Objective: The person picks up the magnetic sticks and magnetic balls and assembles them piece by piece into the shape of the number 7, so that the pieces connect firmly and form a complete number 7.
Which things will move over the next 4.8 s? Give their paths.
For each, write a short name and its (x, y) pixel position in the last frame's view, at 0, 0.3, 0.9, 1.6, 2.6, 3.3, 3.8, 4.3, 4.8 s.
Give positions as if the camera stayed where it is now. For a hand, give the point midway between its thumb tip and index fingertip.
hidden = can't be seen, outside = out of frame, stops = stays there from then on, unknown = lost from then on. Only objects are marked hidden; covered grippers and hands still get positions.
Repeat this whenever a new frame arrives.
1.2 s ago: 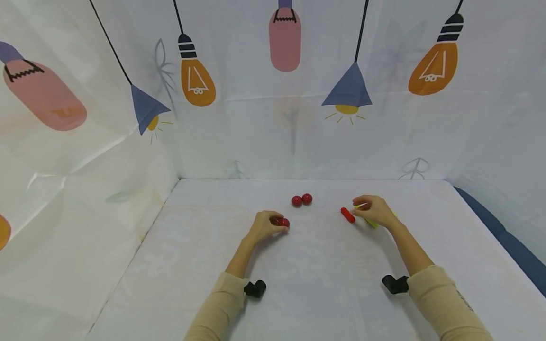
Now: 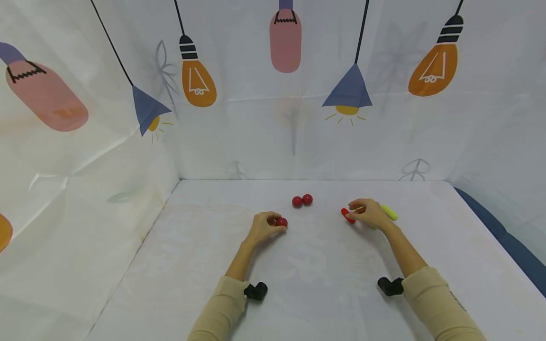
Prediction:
short red magnetic stick: (348, 216) (348, 216) (347, 214) (348, 213) (336, 215) (328, 216) (323, 217) (318, 217) (313, 218)
right hand: (352, 212) (351, 214) (349, 216) (349, 216) (338, 217) (329, 220) (324, 220) (318, 219) (313, 221)

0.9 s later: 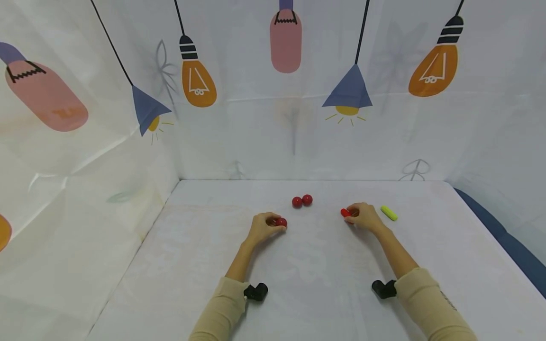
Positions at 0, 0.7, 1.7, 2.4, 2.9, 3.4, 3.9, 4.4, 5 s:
short red magnetic stick: (347, 214) (347, 214) (336, 215) (328, 217) (323, 218) (318, 217) (313, 218) (309, 219) (304, 220)
right hand: (349, 217) (349, 216) (338, 217) (329, 220) (324, 220) (317, 220) (313, 221) (308, 222) (303, 224)

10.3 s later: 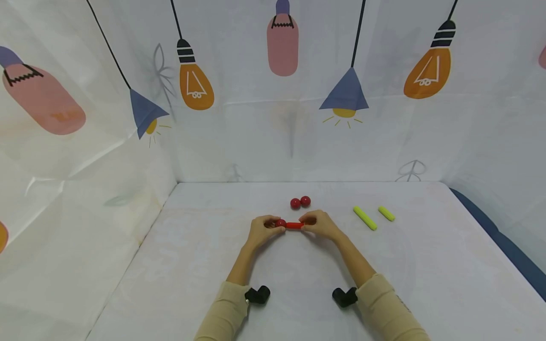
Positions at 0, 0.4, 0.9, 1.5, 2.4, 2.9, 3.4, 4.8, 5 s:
red magnetic ball: (305, 201) (305, 201) (305, 201) (305, 201) (305, 201) (305, 201) (306, 201) (319, 215) (319, 217)
right hand: (302, 226) (311, 226) (324, 222) (325, 209) (315, 199) (309, 200) (305, 203) (318, 217) (318, 219)

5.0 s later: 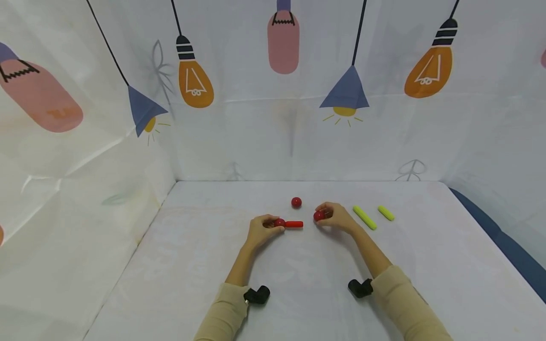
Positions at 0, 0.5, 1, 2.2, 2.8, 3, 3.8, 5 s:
red magnetic ball: (319, 216) (318, 221) (315, 224) (309, 224) stops
right hand: (318, 218) (317, 224) (315, 226) (308, 227) (313, 226) (320, 225) (363, 211) (364, 218)

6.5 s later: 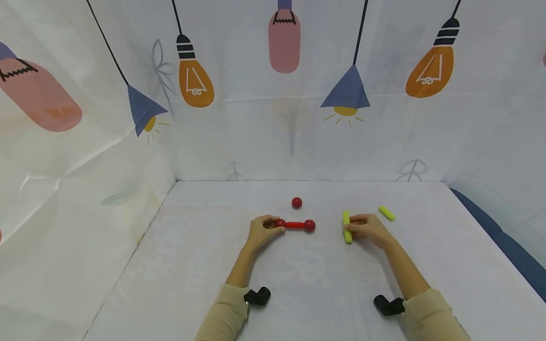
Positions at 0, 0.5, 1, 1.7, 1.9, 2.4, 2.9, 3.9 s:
long yellow-green magnetic stick: (347, 227) (342, 231) (335, 236) (326, 243) (322, 245) (316, 247) (310, 248) (307, 245)
right hand: (350, 225) (345, 231) (338, 235) (327, 242) (324, 243) (318, 246) (311, 247) (308, 243)

